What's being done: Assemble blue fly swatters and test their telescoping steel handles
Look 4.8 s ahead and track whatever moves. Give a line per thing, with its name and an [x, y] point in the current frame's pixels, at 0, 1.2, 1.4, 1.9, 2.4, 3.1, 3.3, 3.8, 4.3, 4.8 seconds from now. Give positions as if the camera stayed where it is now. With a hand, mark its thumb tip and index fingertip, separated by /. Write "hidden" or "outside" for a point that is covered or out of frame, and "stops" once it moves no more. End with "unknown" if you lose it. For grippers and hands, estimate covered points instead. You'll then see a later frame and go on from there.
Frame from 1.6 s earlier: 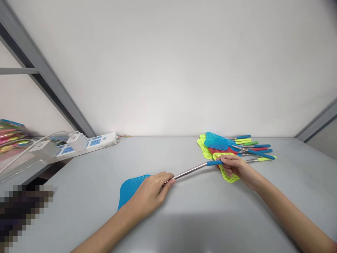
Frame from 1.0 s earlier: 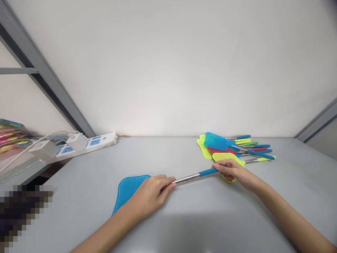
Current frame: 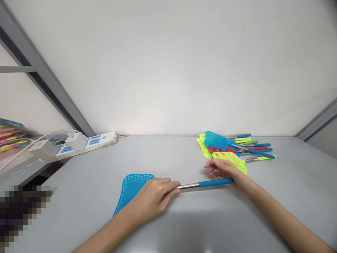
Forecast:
blue fly swatter with telescoping steel handle: [172, 188] [171, 197] [170, 198] [169, 200] [167, 209] [173, 198] [174, 199] [188, 202] stops
left hand: [178, 190]/[182, 192] [180, 199]/[176, 207] [180, 201]/[176, 208] [178, 203]/[177, 209] [177, 216]/[182, 220] [184, 201]/[178, 208] [187, 205]/[181, 210] [187, 206]/[182, 205] [190, 210]/[186, 218] [190, 207]/[185, 215]
right hand: [214, 160]/[207, 169] [211, 163]/[203, 170] [210, 165]/[202, 173] [211, 170]/[201, 177] [207, 180]/[202, 190] [196, 192]/[191, 197] [195, 203]/[192, 216] [195, 204]/[201, 217] [195, 210]/[205, 221] [194, 208]/[212, 217]

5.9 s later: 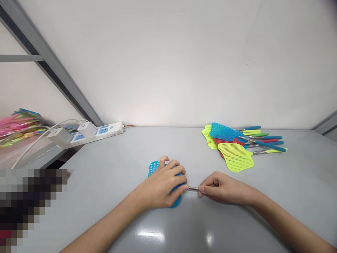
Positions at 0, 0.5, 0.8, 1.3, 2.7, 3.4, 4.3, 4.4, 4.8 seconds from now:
blue fly swatter with telescoping steel handle: [193, 188] [192, 187] [190, 183] [209, 167] [207, 186] [207, 195] [208, 188] [209, 188] [213, 192]
left hand: [188, 187]/[182, 191] [185, 184]/[186, 189] [190, 188]/[197, 187] [206, 198]/[206, 189] [204, 193]/[205, 203] [201, 198]/[196, 215] [197, 195]/[186, 210] [198, 194]/[186, 209] [201, 200]/[198, 219]
right hand: [200, 190]/[205, 202] [198, 188]/[204, 202] [196, 184]/[202, 199] [210, 157]/[208, 158] [198, 174]/[207, 192] [197, 188]/[213, 207] [202, 179]/[223, 197] [202, 179]/[223, 198] [193, 188]/[207, 213]

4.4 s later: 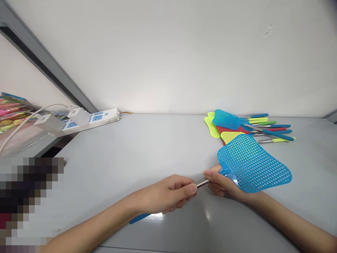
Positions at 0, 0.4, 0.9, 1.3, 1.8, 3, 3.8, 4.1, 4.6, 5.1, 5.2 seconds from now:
blue fly swatter with telescoping steel handle: [211, 179] [215, 184] [217, 188] [218, 185] [220, 183] [222, 182] [223, 180] [224, 178] [227, 173] [220, 168] [222, 169]
left hand: [199, 186]/[186, 200] [202, 192]/[198, 210] [205, 195]/[188, 209] [203, 195]/[184, 205] [200, 195]/[181, 204] unknown
right hand: [204, 170]/[225, 189] [194, 179]/[207, 204] [195, 187]/[213, 198] [199, 183]/[217, 198] [203, 178]/[224, 195] [194, 183]/[211, 208] [202, 180]/[222, 189] [205, 176]/[225, 185] [209, 171]/[230, 180] [205, 166]/[222, 182] [200, 173]/[216, 191]

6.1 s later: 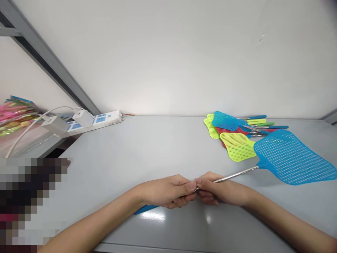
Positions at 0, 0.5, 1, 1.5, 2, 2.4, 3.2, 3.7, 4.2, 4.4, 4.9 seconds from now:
blue fly swatter with telescoping steel handle: [236, 174] [235, 177] [238, 175] [238, 175] [241, 172] [237, 167] [244, 175] [241, 180] [243, 160] [239, 167] [240, 168]
left hand: [200, 183]/[185, 201] [199, 184]/[184, 201] [199, 183]/[184, 200] [197, 183]/[182, 199] [195, 181]/[181, 198] [193, 175]/[184, 188] [197, 183]/[192, 198] [200, 187]/[184, 205] [193, 179]/[191, 181] [192, 178]/[188, 180] [193, 179]/[179, 195]
right hand: [195, 182]/[211, 193] [197, 183]/[215, 196] [199, 181]/[218, 195] [202, 181]/[220, 195] [205, 178]/[223, 191] [202, 169]/[220, 184] [196, 176]/[212, 188] [199, 186]/[218, 199] [204, 162]/[219, 177] [201, 166]/[216, 181] [202, 171]/[221, 183]

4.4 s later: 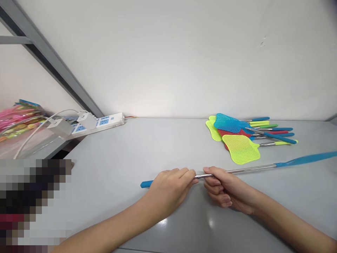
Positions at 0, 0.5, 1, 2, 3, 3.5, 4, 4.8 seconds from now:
blue fly swatter with telescoping steel handle: [243, 170] [244, 171] [244, 167] [184, 171] [176, 176] [175, 174] [169, 167] [175, 172]
left hand: [195, 181]/[191, 183] [196, 182]/[182, 199] [197, 181]/[183, 200] [211, 209]/[208, 198] [209, 215]/[203, 211] [197, 185]/[191, 187] [192, 176]/[188, 180] [201, 187]/[198, 184]
right hand: [204, 169]/[219, 184] [205, 174]/[224, 186] [209, 170]/[229, 185] [202, 192]/[186, 174] [207, 184]/[215, 201] [203, 186]/[209, 198] [204, 180]/[210, 193] [205, 187]/[208, 197]

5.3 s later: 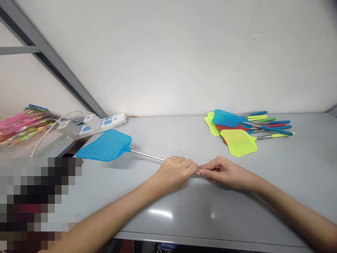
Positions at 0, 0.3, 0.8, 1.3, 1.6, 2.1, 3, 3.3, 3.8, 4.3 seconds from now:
blue fly swatter with telescoping steel handle: [167, 162] [163, 157] [163, 156] [164, 155] [169, 159] [169, 166] [169, 161] [169, 159] [168, 157] [166, 156]
left hand: [192, 169]/[190, 172] [188, 166]/[187, 169] [190, 164]/[184, 166] [190, 165]/[185, 163] [194, 170]/[189, 167] [197, 177]/[194, 178] [196, 173]/[186, 173] [194, 171]/[186, 171] [189, 166]/[182, 167] [186, 164]/[180, 166]
right hand: [201, 175]/[217, 184] [200, 170]/[208, 185] [202, 169]/[201, 178] [206, 169]/[202, 176] [204, 171]/[203, 181] [203, 177]/[205, 186] [201, 173]/[205, 185] [201, 172]/[205, 184] [203, 170]/[214, 181] [205, 170]/[219, 179]

